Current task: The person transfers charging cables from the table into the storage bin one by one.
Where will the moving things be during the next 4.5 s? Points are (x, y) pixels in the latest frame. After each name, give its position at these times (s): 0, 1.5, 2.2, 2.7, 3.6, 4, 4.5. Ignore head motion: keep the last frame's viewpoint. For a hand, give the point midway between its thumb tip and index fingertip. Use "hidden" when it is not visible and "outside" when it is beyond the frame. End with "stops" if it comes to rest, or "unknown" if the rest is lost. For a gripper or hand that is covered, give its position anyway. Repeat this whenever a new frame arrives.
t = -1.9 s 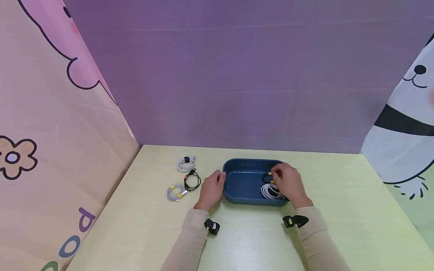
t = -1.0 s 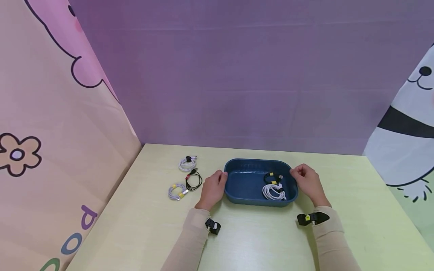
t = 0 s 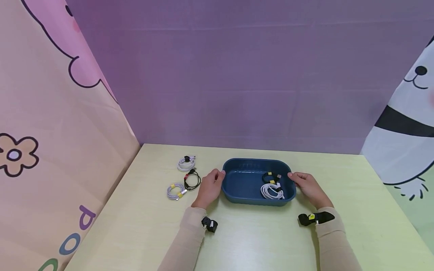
coiled pale lavender cable with yellow ties: (176, 192) (176, 192) (176, 192) (177, 192) (177, 191) (179, 188) (184, 183)
left hand: (217, 174) (175, 174) (167, 186) (168, 187) (168, 186) (170, 181) (175, 176)

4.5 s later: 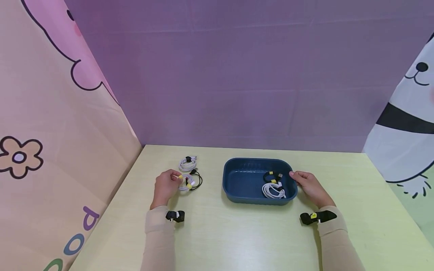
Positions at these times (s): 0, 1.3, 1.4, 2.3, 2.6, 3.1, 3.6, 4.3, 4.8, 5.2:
coiled pale lavender cable with yellow ties: (185, 183) (193, 178) (193, 178) (199, 174) (202, 174) (204, 172) (205, 171) (207, 171) (210, 171) (214, 172)
left hand: (176, 176) (184, 170) (185, 170) (191, 168) (193, 167) (195, 166) (195, 164) (198, 164) (201, 164) (205, 163)

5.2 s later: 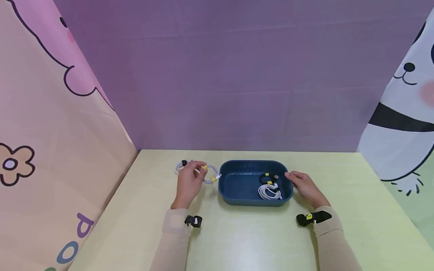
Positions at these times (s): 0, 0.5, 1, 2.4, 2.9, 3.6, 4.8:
coiled pale lavender cable with yellow ties: (210, 175) (216, 175) (221, 176) (230, 180) (232, 182) (233, 183) (236, 188)
left hand: (201, 167) (207, 167) (211, 168) (221, 173) (223, 175) (224, 176) (228, 180)

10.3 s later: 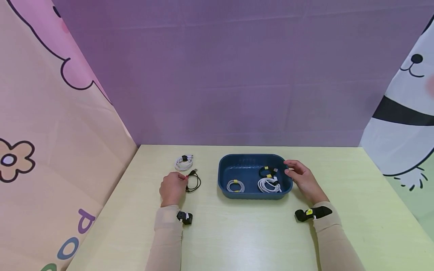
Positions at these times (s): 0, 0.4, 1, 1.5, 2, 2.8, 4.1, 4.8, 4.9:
coiled black cable with red tie: (193, 181) (193, 181) (194, 182) (195, 180) (195, 179) (196, 176) (197, 170) stops
left hand: (182, 179) (182, 179) (184, 178) (185, 177) (184, 175) (184, 172) (186, 164) stops

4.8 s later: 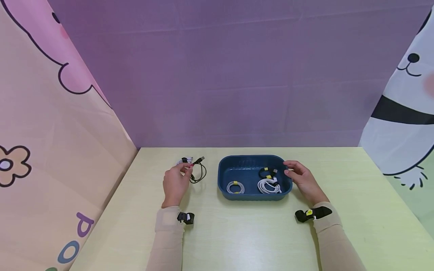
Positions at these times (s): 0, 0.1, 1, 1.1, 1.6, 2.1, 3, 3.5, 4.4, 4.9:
coiled black cable with red tie: (197, 172) (198, 172) (199, 170) (199, 170) (201, 169) (203, 170) (205, 170) (207, 170) stops
left hand: (187, 166) (186, 166) (187, 166) (188, 166) (189, 165) (191, 165) (192, 165) (195, 165) stops

